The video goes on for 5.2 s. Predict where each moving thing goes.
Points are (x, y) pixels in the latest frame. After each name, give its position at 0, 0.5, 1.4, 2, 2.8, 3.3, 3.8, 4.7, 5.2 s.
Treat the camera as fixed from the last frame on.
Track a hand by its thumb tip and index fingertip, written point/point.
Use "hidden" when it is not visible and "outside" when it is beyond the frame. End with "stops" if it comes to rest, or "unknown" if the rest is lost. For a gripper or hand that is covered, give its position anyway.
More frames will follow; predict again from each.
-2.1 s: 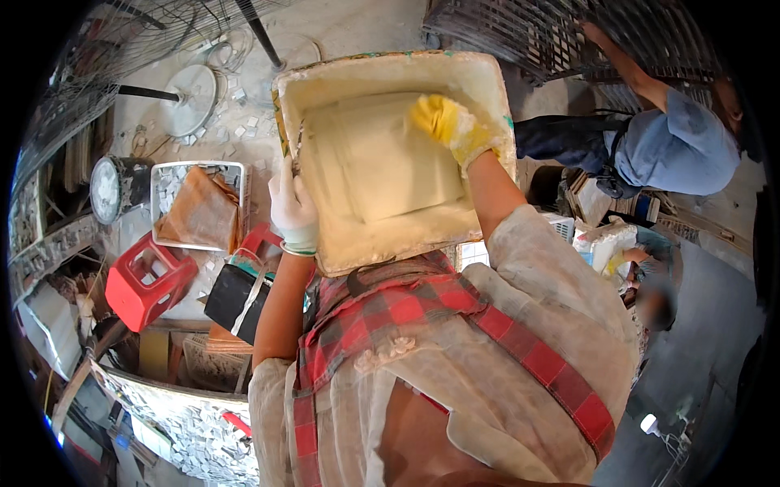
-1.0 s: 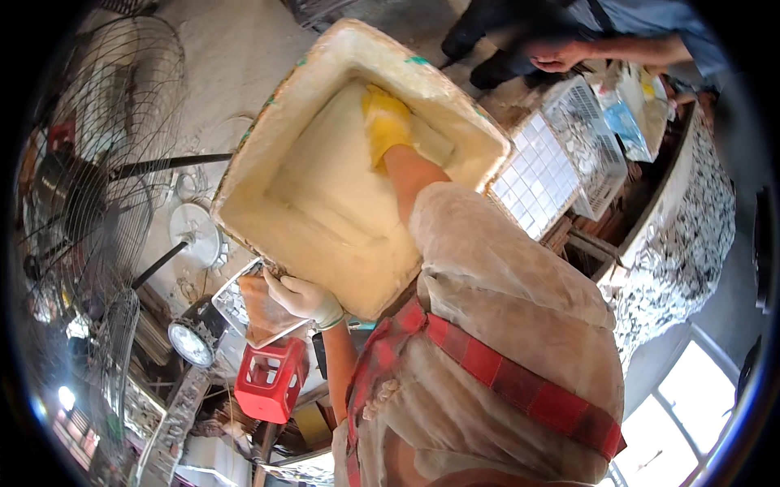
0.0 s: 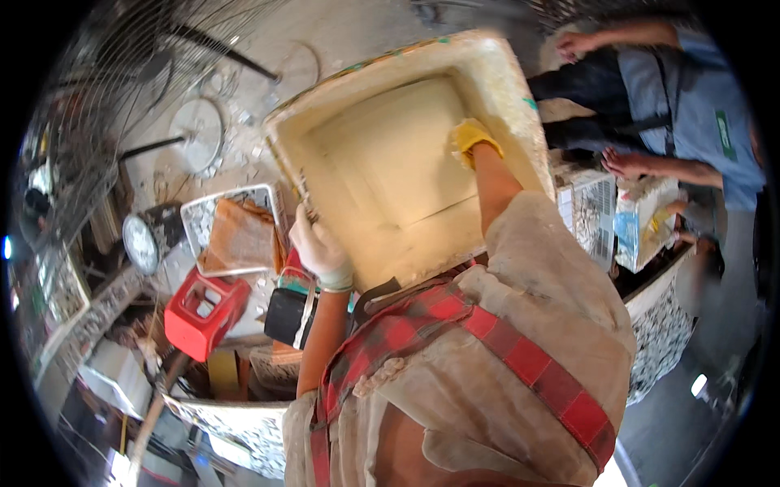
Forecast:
thin metal hand tool: (305, 192) (305, 201) (295, 213) (297, 205) (301, 197) (300, 192) (301, 190) (303, 191) (296, 197)
right hand: (447, 142)/(451, 141) (444, 156)/(451, 149) (422, 104)/(426, 96) (317, 157)/(315, 140) (349, 191)/(332, 179) (404, 159)/(395, 150) (456, 151)/(453, 145) (415, 122)/(412, 103) (394, 126)/(391, 108)

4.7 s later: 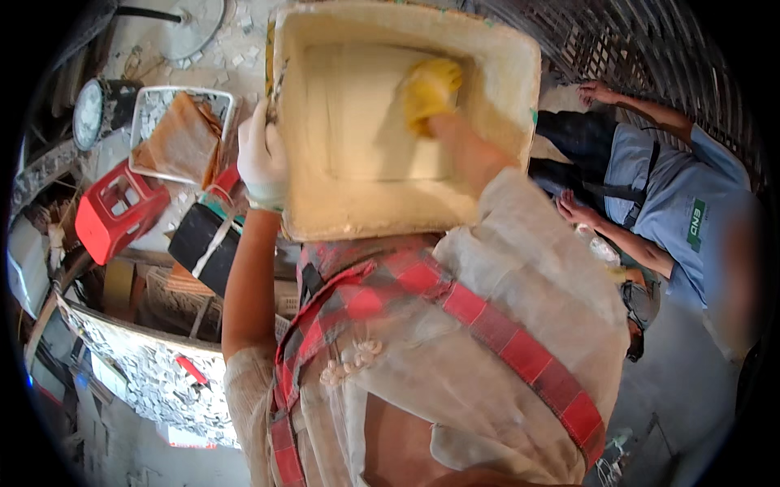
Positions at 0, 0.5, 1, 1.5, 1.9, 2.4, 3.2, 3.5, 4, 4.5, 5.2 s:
thin metal hand tool: (278, 88) (268, 90) (268, 90) (275, 86) (274, 85) (271, 89) (287, 83) (291, 81) (303, 65) (286, 81) (463, 167)
left hand: (267, 127)/(264, 101) (261, 131)/(256, 105) (260, 131)/(257, 105) (266, 127)/(262, 102) (267, 124)/(263, 100) (265, 124)/(260, 100) (282, 118)/(274, 94) (288, 116)/(279, 94) (289, 113)/(280, 90) (290, 117)/(274, 95) (453, 189)/(435, 169)
right hand: (416, 88)/(423, 70) (394, 81)/(401, 65) (339, 78)/(337, 59) (358, 98)/(358, 78) (426, 104)/(430, 88) (410, 121)/(409, 108) (470, 75)/(476, 66) (446, 174)/(453, 166) (347, 40)/(342, 38) (325, 90)/(329, 79) (419, 62)/(397, 33)

